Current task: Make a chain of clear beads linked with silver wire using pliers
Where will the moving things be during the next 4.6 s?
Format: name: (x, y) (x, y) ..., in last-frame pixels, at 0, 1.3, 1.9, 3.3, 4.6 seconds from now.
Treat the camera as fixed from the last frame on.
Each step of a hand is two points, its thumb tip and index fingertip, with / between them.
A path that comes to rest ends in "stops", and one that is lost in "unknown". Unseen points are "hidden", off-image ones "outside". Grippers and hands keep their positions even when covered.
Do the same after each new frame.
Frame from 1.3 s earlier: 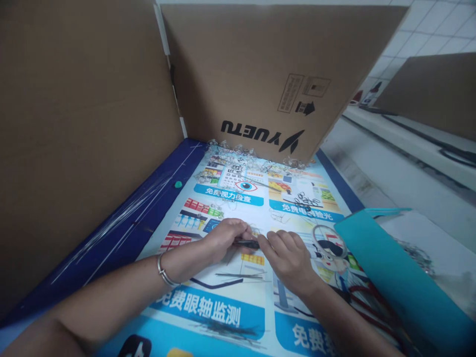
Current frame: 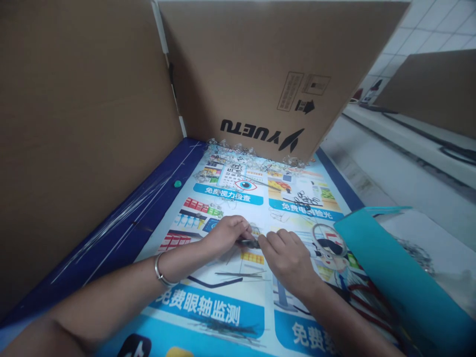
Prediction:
yellow-handled pliers: (256, 244) (269, 233) (268, 233) (266, 234) (264, 240)
left hand: (252, 223)/(251, 234) (247, 226)/(251, 229) (238, 249)/(238, 246) (230, 247)/(234, 250) (254, 236)/(257, 246)
right hand: (265, 243)/(261, 240) (265, 234)/(264, 232) (265, 235)/(264, 232) (263, 237)/(262, 233) (257, 246)/(256, 249)

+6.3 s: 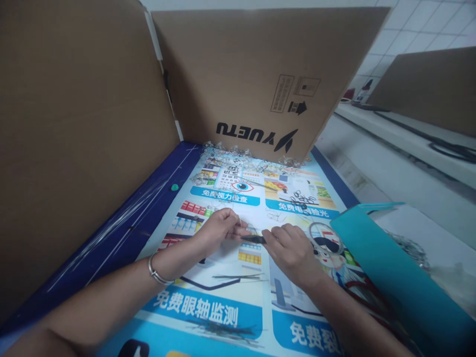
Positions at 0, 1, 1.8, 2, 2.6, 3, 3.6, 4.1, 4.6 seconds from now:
yellow-handled pliers: (260, 240) (255, 241) (252, 242) (251, 243) (250, 243) (252, 242) (255, 247) (255, 247) (266, 230)
left hand: (241, 215)/(238, 222) (242, 217)/(238, 223) (244, 220)/(238, 227) (245, 221)/(240, 227) (245, 222)/(241, 228) (247, 218)/(240, 227) (248, 225)/(249, 232) (244, 228)/(245, 235) (239, 228)/(236, 235)
right hand: (268, 240)/(264, 235) (265, 240)/(259, 233) (262, 242)/(255, 237) (261, 242)/(254, 237) (261, 242)/(255, 237) (260, 242)/(258, 240) (256, 252)/(260, 249) (257, 252)/(260, 250) (266, 234)/(270, 233)

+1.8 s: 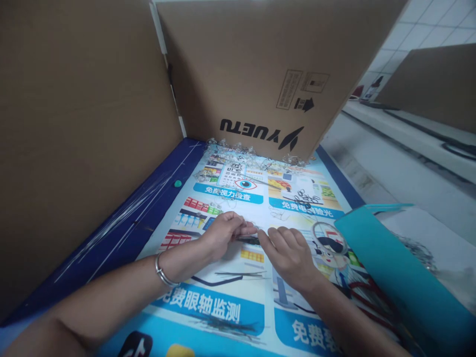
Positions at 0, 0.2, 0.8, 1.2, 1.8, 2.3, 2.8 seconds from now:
yellow-handled pliers: (255, 240) (254, 240) (253, 241) (255, 240) (258, 245) (258, 245) (269, 228)
left hand: (248, 218)/(242, 225) (249, 218)/(243, 225) (249, 220)/(244, 225) (251, 215)/(243, 224) (252, 223)/(252, 230) (247, 225)/(248, 233) (243, 225)/(239, 233)
right hand: (266, 240)/(259, 235) (265, 240)/(258, 235) (264, 240)/(259, 235) (264, 240)/(261, 238) (259, 250)/(263, 247) (260, 250)/(263, 248) (269, 232)/(273, 232)

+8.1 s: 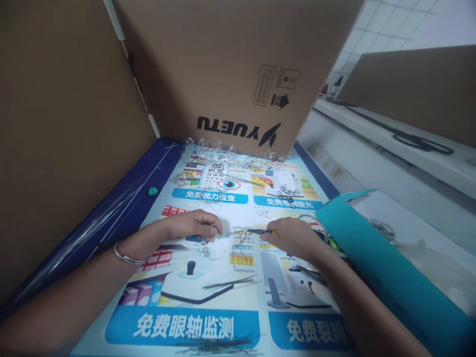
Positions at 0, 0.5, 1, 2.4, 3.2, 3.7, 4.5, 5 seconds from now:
yellow-handled pliers: (262, 232) (260, 237) (258, 239) (249, 233) (244, 233) (251, 226) stops
clear bead and silver wire chain: (207, 247) (205, 249) (206, 250) (205, 253) (203, 254) (205, 251) (203, 256) (197, 260)
left hand: (217, 234)/(221, 236) (220, 229)/(216, 234) (221, 230)/(217, 236) (221, 232)/(218, 237) (220, 239)/(218, 231) (219, 235)/(216, 229) (222, 241)/(229, 235) (218, 247)/(227, 244)
right hand: (264, 235)/(272, 238) (263, 242)/(268, 242) (259, 243)/(265, 245) (248, 237)/(254, 237) (255, 231)/(251, 230) (251, 229)/(255, 228) stops

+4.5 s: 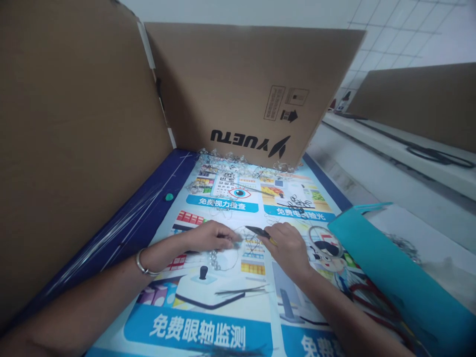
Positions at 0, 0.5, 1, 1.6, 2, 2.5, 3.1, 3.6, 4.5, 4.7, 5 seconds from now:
clear bead and silver wire chain: (215, 261) (210, 264) (211, 262) (225, 262) (235, 245) (231, 249) (234, 253) (234, 258) (237, 275) (238, 286) (239, 285)
left hand: (233, 247)/(240, 242) (230, 253)/(238, 251) (228, 248)/(233, 241) (234, 239)/(227, 241) (230, 230)/(229, 246) (225, 247)/(227, 245) (231, 247)/(235, 253) (235, 248)/(235, 245) (222, 265)/(237, 239) (227, 255)/(237, 240) (243, 261)/(249, 260)

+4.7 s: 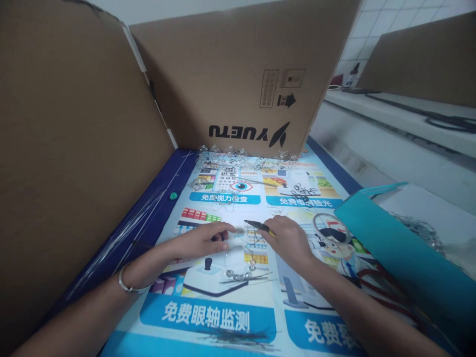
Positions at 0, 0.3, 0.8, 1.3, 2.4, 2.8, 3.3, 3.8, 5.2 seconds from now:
yellow-handled pliers: (262, 227) (263, 226) (263, 224) (259, 228) (259, 233) (259, 232) (260, 233) (260, 230) (255, 239)
clear bead and silver wire chain: (239, 275) (241, 274) (238, 285) (242, 270) (242, 260) (244, 262) (242, 267) (235, 269) (232, 264)
left hand: (228, 246)/(238, 232) (244, 251)/(251, 251) (242, 252)/(242, 260) (241, 243)/(238, 245) (238, 243)/(237, 238) (237, 243)/(237, 238) (237, 241)/(239, 243) (238, 238)/(235, 245) (231, 238)/(233, 245)
right hand: (262, 230)/(268, 231) (262, 228)/(268, 230) (263, 227)/(269, 228) (258, 229)/(264, 230) (256, 238)/(262, 240) (258, 236)/(262, 237) (260, 236)/(262, 235) (259, 233)/(262, 231) (259, 240)/(262, 239)

